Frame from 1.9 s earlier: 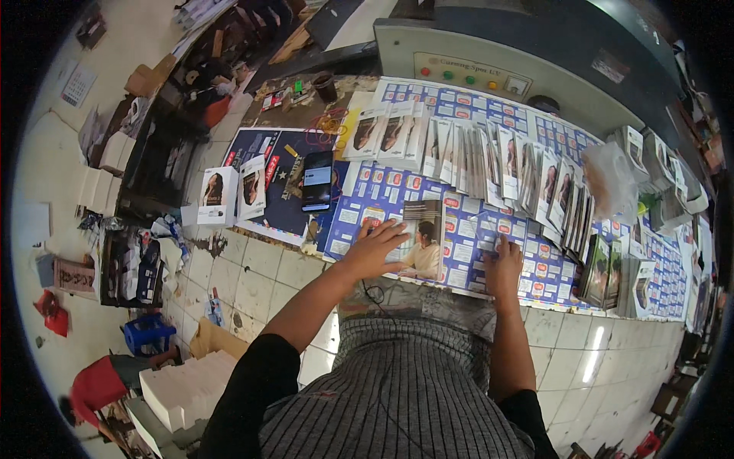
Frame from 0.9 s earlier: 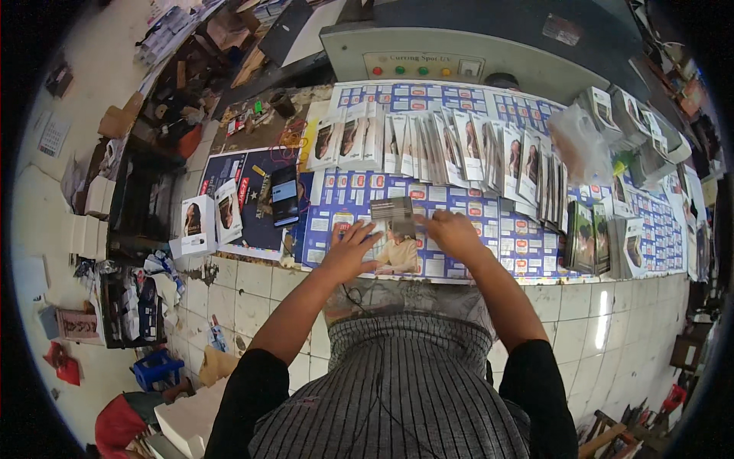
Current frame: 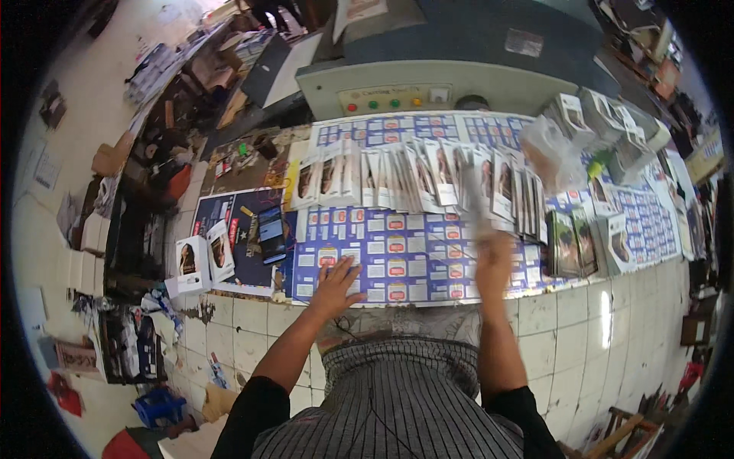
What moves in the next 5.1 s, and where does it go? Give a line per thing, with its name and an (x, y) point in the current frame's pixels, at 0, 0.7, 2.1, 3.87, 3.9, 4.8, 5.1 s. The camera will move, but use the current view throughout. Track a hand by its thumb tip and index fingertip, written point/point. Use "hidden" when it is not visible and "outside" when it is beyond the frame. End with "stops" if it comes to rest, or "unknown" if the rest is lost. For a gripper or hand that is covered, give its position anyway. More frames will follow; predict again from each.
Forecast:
folded photo brochure: (563, 243) (563, 237) (389, 263) (374, 269) (377, 270) (377, 266) (372, 270)
right hand: (480, 245)/(480, 234) (553, 248)/(567, 239) (407, 269)/(420, 245) (400, 268)/(401, 261) (403, 268)/(405, 259) (390, 271)/(390, 248) (383, 275)/(382, 250)

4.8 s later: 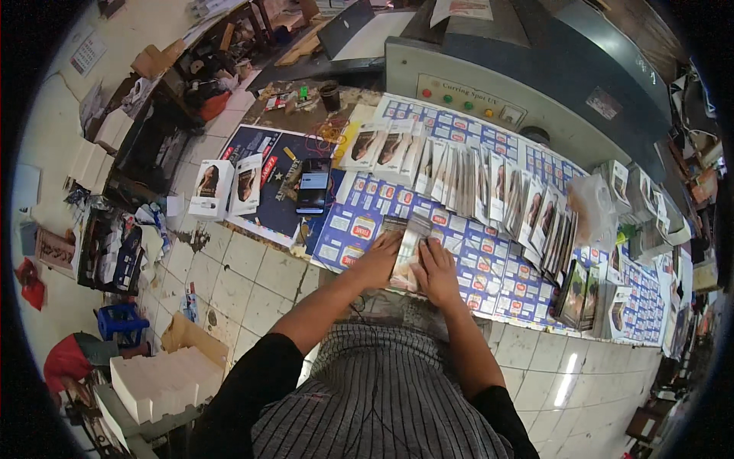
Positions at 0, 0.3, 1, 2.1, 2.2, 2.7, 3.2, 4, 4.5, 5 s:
folded photo brochure: (407, 254) (401, 256) (406, 253) (402, 253) (403, 252) (401, 254) (401, 255) (404, 252) (468, 228) (561, 244)
left hand: (401, 273)/(409, 241) (379, 255)/(385, 235) (384, 269)/(391, 238) (382, 273)/(390, 239) unknown
right hand: (416, 263)/(423, 240) (409, 264)/(415, 240) (401, 268)/(412, 239) (399, 267)/(410, 238) (399, 267)/(411, 239) (470, 272)/(487, 255) (449, 244)/(447, 226) (463, 268)/(470, 249) (471, 267)/(474, 261) (546, 248)/(566, 240)

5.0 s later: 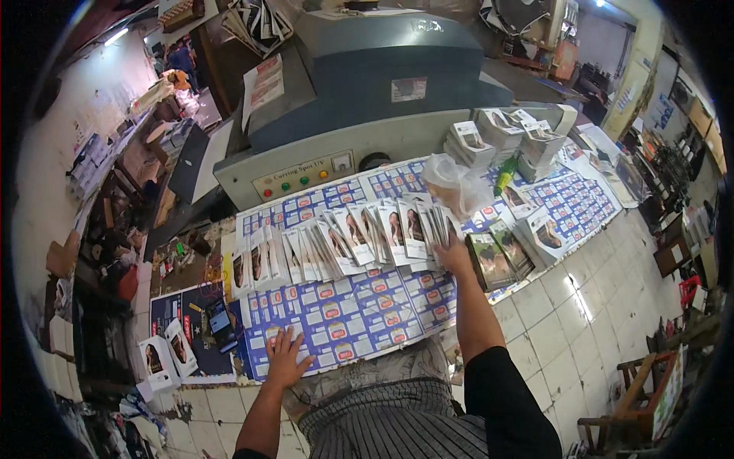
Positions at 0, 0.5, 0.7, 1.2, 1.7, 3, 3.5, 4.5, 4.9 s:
folded photo brochure: (490, 260) (490, 260) (490, 251) (388, 304) (330, 323) (312, 322) (306, 325) (305, 330) (301, 331)
left hand: (312, 357)/(298, 334) (316, 353)/(304, 330) (315, 355)/(302, 332) (324, 338)/(330, 332) (321, 331)/(328, 321) (293, 329)/(291, 319) (299, 333)/(309, 326) (303, 342)/(308, 333) (301, 343)/(305, 332)
right hand: (434, 244)/(447, 223) (438, 237)/(446, 225) (478, 245)/(486, 235) (431, 310)/(420, 309) (345, 330)/(352, 302) (345, 317)/(341, 299) (337, 331)/(333, 307) (325, 342)/(325, 314) (322, 336)/(322, 309)

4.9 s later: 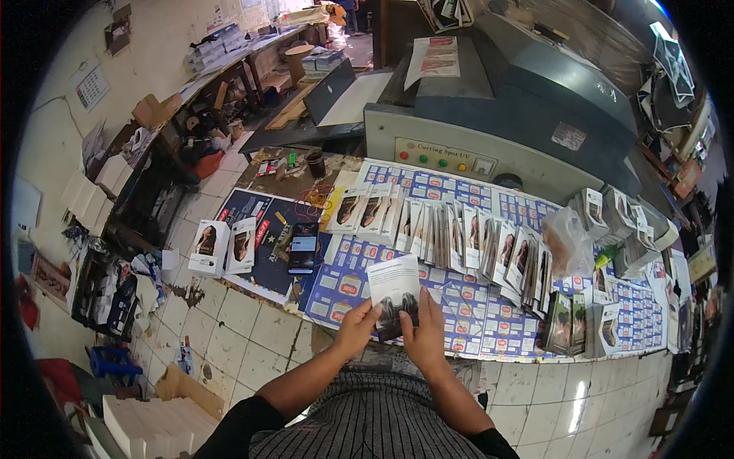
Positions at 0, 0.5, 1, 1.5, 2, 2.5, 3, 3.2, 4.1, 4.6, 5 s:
folded photo brochure: (396, 296) (385, 312) (396, 311) stops
left hand: (379, 306)/(387, 298) (367, 303)/(384, 301) (370, 309)/(369, 287) (394, 327)/(399, 303) (376, 307)/(383, 290) (372, 306)/(379, 287) (376, 315)/(381, 294) (376, 316)/(381, 294) (377, 325)/(381, 294) stops
right hand: (406, 311)/(422, 287) (405, 310)/(401, 306) (426, 311)/(431, 305) (419, 314)/(417, 304) (409, 309)/(414, 291) (392, 310)/(398, 289) (393, 308)/(400, 288) (393, 308)/(399, 290) (394, 311)/(402, 289) (392, 311)/(401, 288) (436, 307)/(450, 289)

